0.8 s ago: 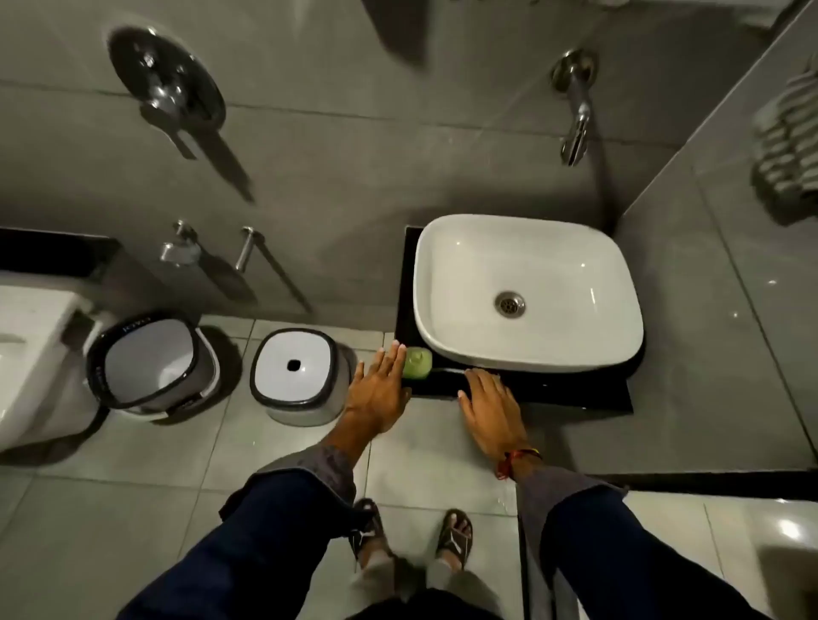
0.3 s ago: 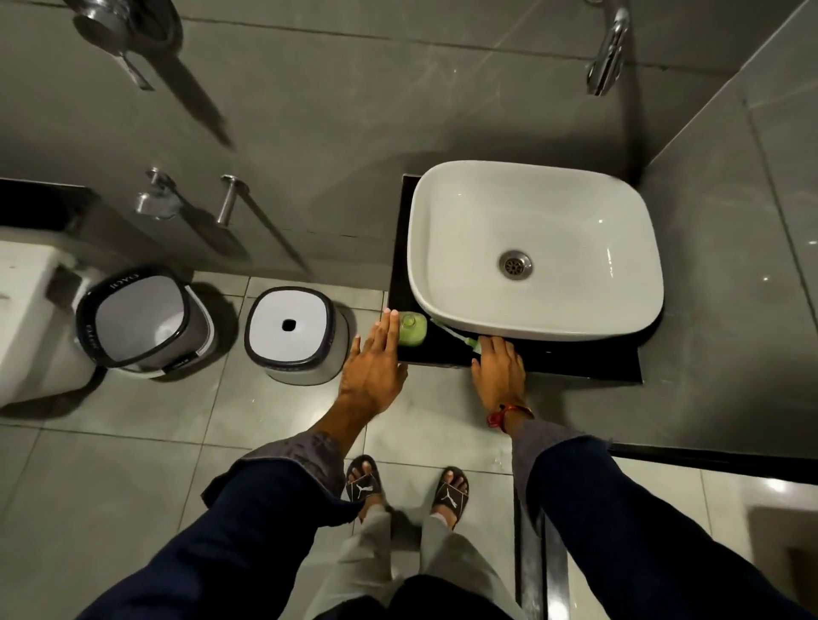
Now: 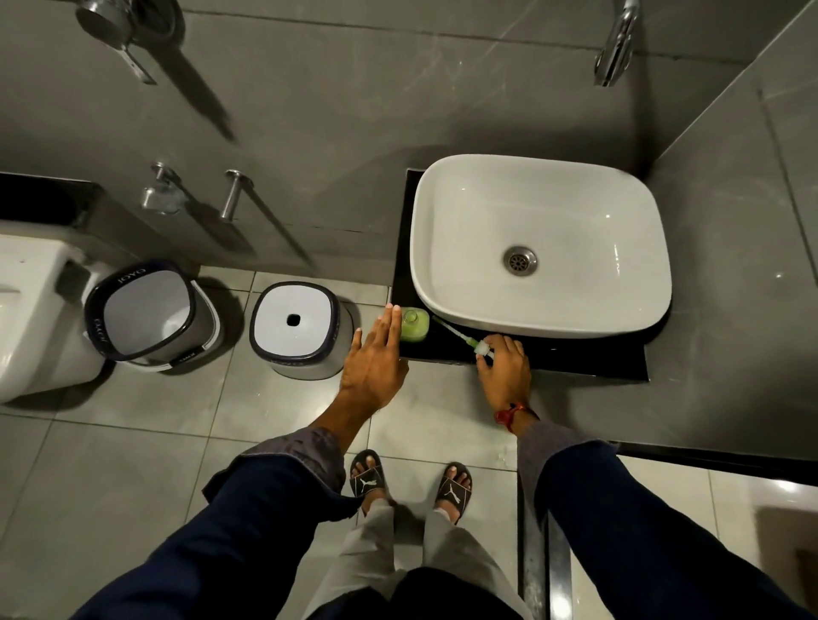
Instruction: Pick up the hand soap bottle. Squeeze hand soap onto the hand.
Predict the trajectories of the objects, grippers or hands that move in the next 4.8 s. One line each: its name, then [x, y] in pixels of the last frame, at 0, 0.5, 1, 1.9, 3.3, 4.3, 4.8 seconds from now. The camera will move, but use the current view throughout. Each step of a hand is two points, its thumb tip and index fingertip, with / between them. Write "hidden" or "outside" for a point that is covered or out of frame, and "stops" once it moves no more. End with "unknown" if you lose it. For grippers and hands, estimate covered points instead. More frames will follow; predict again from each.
soap pump head with dip tube: [483, 349] [463, 331] [416, 310] [398, 317] [398, 310] [404, 308] [404, 308]
left hand: [404, 360]/[393, 308] [401, 348]/[393, 305] [388, 348]/[389, 306] [397, 356]/[391, 309] [388, 362]/[385, 309] stops
right hand: [486, 356]/[487, 346] [461, 335]/[466, 317] [426, 315]/[419, 299] [396, 314]/[418, 310] [402, 322]/[412, 305] [394, 313]/[417, 306] [395, 319]/[417, 304]

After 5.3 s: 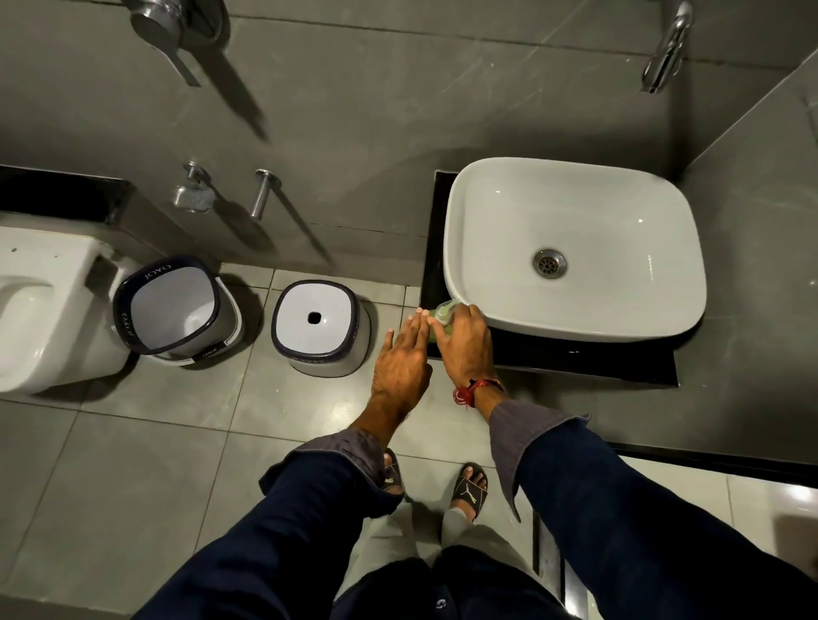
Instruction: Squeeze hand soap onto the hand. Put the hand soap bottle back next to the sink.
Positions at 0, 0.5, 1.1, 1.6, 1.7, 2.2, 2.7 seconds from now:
right hand: [433, 316]/[455, 311] [433, 315]/[456, 314] [433, 319]/[455, 315] [444, 323]/[460, 299] [445, 320]/[464, 314] [433, 332]/[453, 332] [447, 346]/[446, 319]

